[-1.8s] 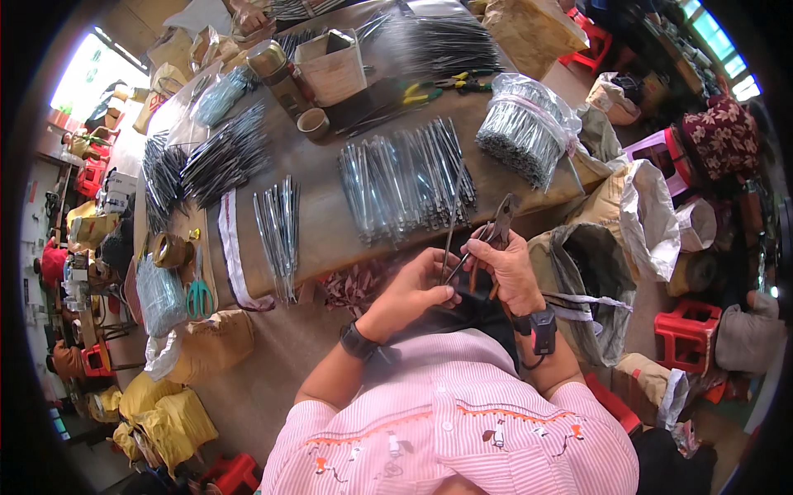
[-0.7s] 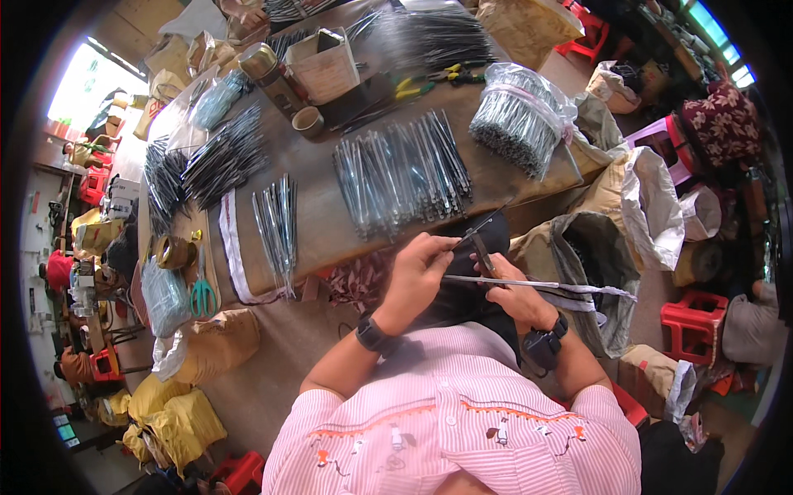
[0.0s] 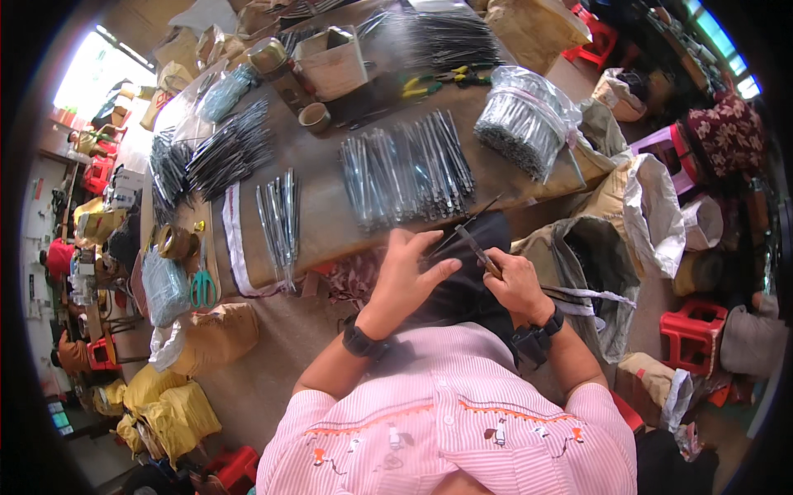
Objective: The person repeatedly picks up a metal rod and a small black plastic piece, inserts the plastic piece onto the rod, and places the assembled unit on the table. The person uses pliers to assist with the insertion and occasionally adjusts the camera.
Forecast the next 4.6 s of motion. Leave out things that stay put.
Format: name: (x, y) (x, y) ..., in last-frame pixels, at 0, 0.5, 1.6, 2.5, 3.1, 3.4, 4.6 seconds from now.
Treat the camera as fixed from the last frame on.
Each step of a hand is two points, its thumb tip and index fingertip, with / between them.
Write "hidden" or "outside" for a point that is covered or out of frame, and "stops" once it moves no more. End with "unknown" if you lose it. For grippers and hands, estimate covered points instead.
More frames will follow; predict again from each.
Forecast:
pliers with orange-brown handles: (480, 252) (474, 243) (553, 211) (559, 186) (521, 217) (519, 222) (514, 234)
flat silver metal rod: (444, 245) (284, 209) hidden hidden hidden hidden hidden
thin dark-tipped rod: (471, 220) (285, 212) hidden hidden hidden hidden hidden
flat silver metal rod: hidden hidden (353, 209) (370, 218) (443, 228) (439, 223) (450, 235)
thin dark-tipped rod: hidden hidden hidden (554, 176) (498, 210) (484, 226) (477, 249)
left hand: (445, 258)/(440, 240) (305, 232)/(297, 230) (346, 228)/(354, 214) (367, 244)/(373, 230) (447, 258)/(446, 246) (453, 253)/(448, 242) (460, 281)/(466, 262)
right hand: (489, 274)/(485, 262) (476, 272)/(464, 256) (553, 196)/(548, 195) (557, 168)/(554, 170) (504, 207)/(507, 192) (490, 223)/(497, 214) (501, 228)/(500, 218)

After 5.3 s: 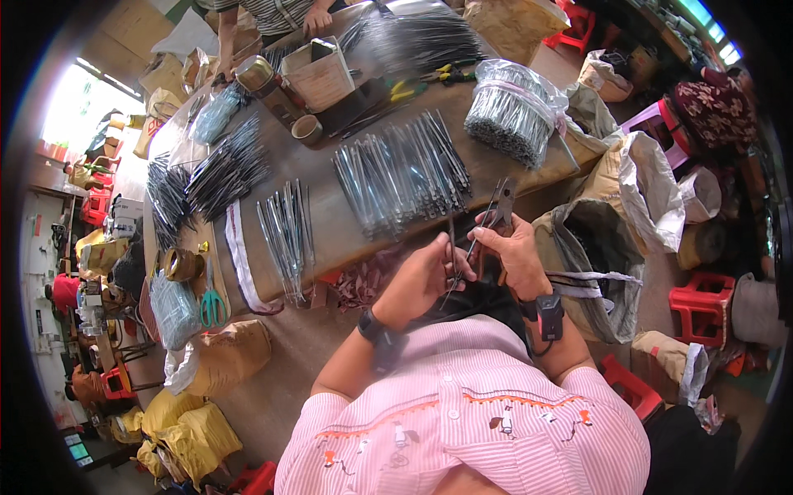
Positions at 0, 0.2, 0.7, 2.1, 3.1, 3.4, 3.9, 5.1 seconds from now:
pliers with orange-brown handles: (496, 223) (491, 220) (513, 249) (500, 225) (487, 254) (484, 255) (482, 248) (493, 242)
flat silver metal rod: (451, 238) (488, 270) (494, 280) (503, 283) (497, 299) (496, 290) (471, 253) (297, 232)
thin dark-tipped rod: (470, 251) (469, 238) (475, 224) (479, 228) (482, 224) (476, 224) (468, 225) (298, 235)
left hand: (452, 245)/(463, 253) (460, 251)/(455, 249) (452, 256)/(455, 246) (459, 257)/(464, 247) (449, 261)/(459, 243) (447, 257)/(457, 238) (445, 257)/(445, 235) (349, 217)/(339, 212)
right hand: (478, 230)/(479, 220) (473, 231)/(476, 220) (518, 244)/(501, 237) (470, 239)/(474, 226) (491, 288)/(474, 262) (494, 272)/(478, 246) (492, 261)/(485, 250) (496, 264)/(479, 244)

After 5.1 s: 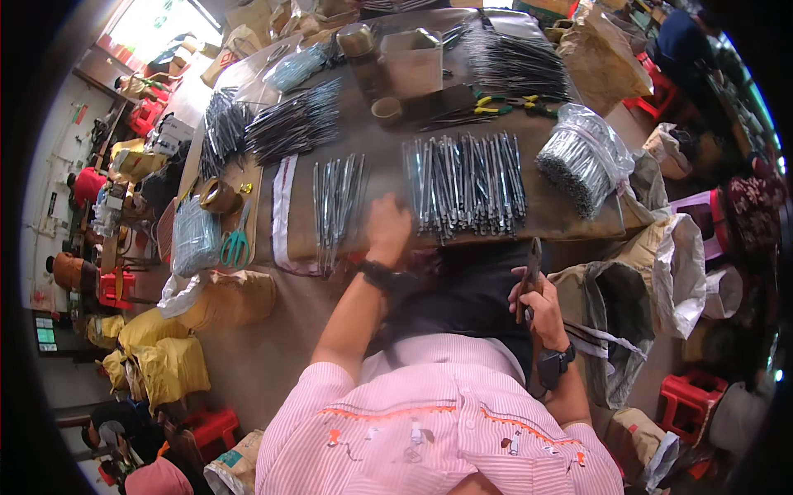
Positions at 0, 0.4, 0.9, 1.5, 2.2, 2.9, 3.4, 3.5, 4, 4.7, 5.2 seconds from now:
pliers with orange-brown handles: (530, 275) (584, 267) (604, 216) (610, 242) (584, 255) (549, 261) (551, 257) (543, 261) (540, 261) (530, 266) (527, 265)
flat silver metal rod: hidden (401, 188) (408, 199) (396, 205) (444, 232) (487, 249) (487, 243) (494, 248) (502, 243) (501, 278) (509, 275)
thin dark-tipped rod: hidden hidden hidden (604, 233) (582, 237) (523, 261) (509, 269) (507, 272) (502, 281) (516, 271) (523, 268)
left hand: (402, 207)/(393, 199) (396, 216)/(396, 213) (399, 230)/(400, 223) (386, 248)/(390, 238) (436, 264)/(440, 253) (490, 277)/(489, 267) (485, 288)/(490, 273) (486, 293)/(494, 279) (496, 289)/(502, 283) (489, 279)/(493, 278) (486, 282)/(486, 283)
right hand: (527, 296)/(517, 272) (587, 267)/(575, 255) (586, 221)/(586, 223) (611, 227)/(606, 228) (580, 241)/(578, 240) (524, 260)/(528, 257) (530, 254)/(533, 247) (522, 261)/(524, 255) (522, 260)/(523, 259) (510, 268)/(505, 268) (506, 275)/(504, 273)

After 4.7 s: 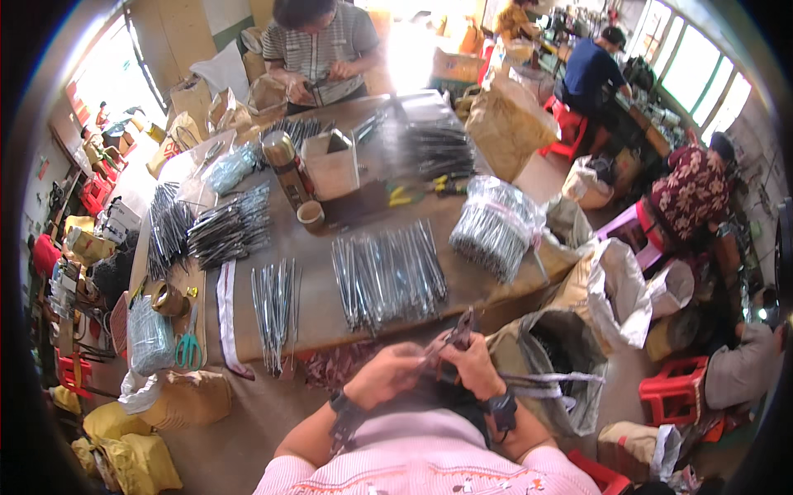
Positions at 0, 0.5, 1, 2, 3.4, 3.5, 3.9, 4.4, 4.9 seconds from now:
pliers with orange-brown handles: (456, 339) (455, 338) (473, 349) (452, 344) (446, 352) (445, 349) (453, 343) (459, 340) (476, 343)
flat silver metal rod: (431, 355) (440, 351) (444, 352) (453, 354) (416, 347) (425, 339) (287, 299) (290, 304) hidden
thin dark-tipped rod: (444, 346) (451, 342) (426, 336) (432, 332) (438, 327) (437, 324) (288, 302) (290, 307) hidden
left hand: (421, 358)/(425, 357) (420, 361)/(421, 361) (413, 354)/(416, 351) (417, 352)/(422, 341) (414, 357)/(411, 344) (406, 360)/(403, 348) (304, 326)/(300, 323) (327, 314)/(317, 308) (336, 310)/(333, 307)
right hand: (437, 345)/(434, 346) (437, 351)/(435, 350) (483, 338)/(469, 339) (462, 376)/(447, 337) (456, 367)/(453, 360) (454, 366)/(451, 357) (453, 363)/(444, 343) (456, 362)/(443, 342) (474, 360)/(461, 340)

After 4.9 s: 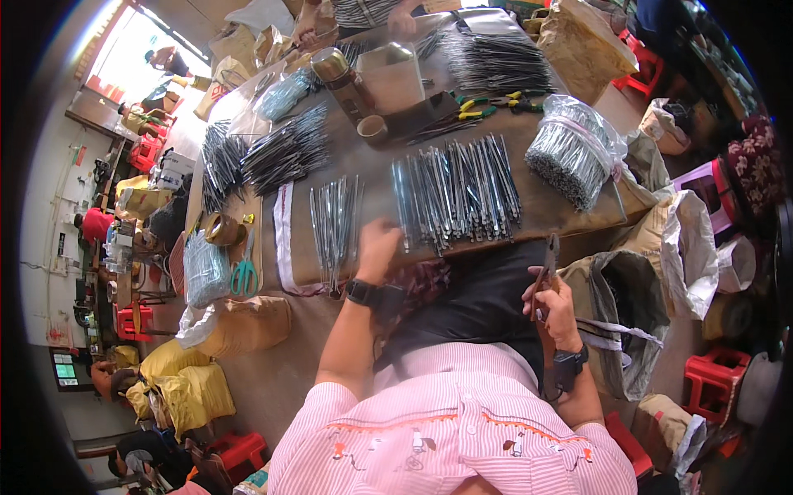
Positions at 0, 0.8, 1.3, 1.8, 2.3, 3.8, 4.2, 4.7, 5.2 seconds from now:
pliers with orange-brown handles: (546, 275) (576, 260) (609, 228) (608, 214) (614, 238) (551, 258) (530, 264) (528, 269) (530, 278)
flat silver metal rod: (401, 208) (395, 207) (370, 195) (394, 196) (393, 206) (462, 259) (489, 243) (472, 275) (523, 300)
thin dark-tipped rod: hidden hidden hidden hidden (611, 216) (505, 265) (495, 283) (505, 250) (508, 256)
left hand: (399, 228)/(397, 225) (394, 227)/(396, 224) (381, 248)/(380, 235) (395, 253)/(397, 240) (393, 264)/(395, 250) (477, 290)/(476, 277) (490, 300)/(495, 287) (483, 276)/(479, 273) (484, 278)/(487, 269)
right hand: (542, 294)/(531, 270) (575, 269)/(564, 261) (594, 226)/(597, 218) (589, 212)/(594, 210) (616, 213)/(609, 210) (530, 246)/(530, 237) (511, 258)/(511, 252) (519, 255)/(507, 258) (526, 308)/(508, 283)

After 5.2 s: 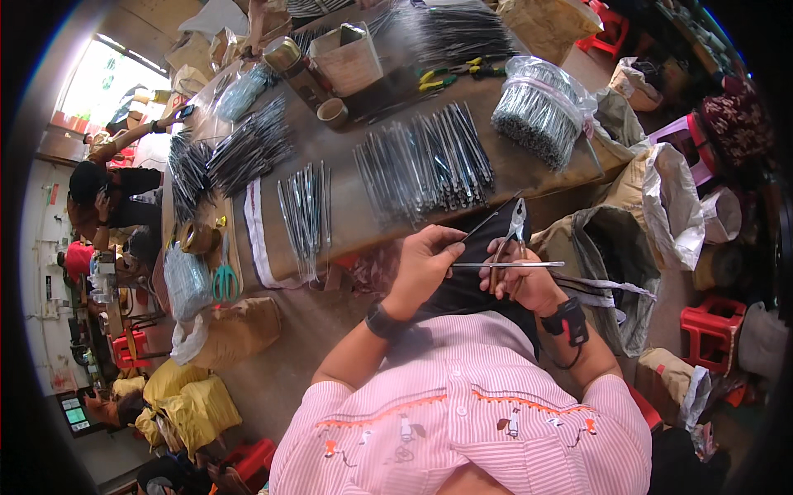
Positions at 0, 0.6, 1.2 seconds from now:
pliers with orange-brown handles: (511, 241) (489, 248) (493, 247)

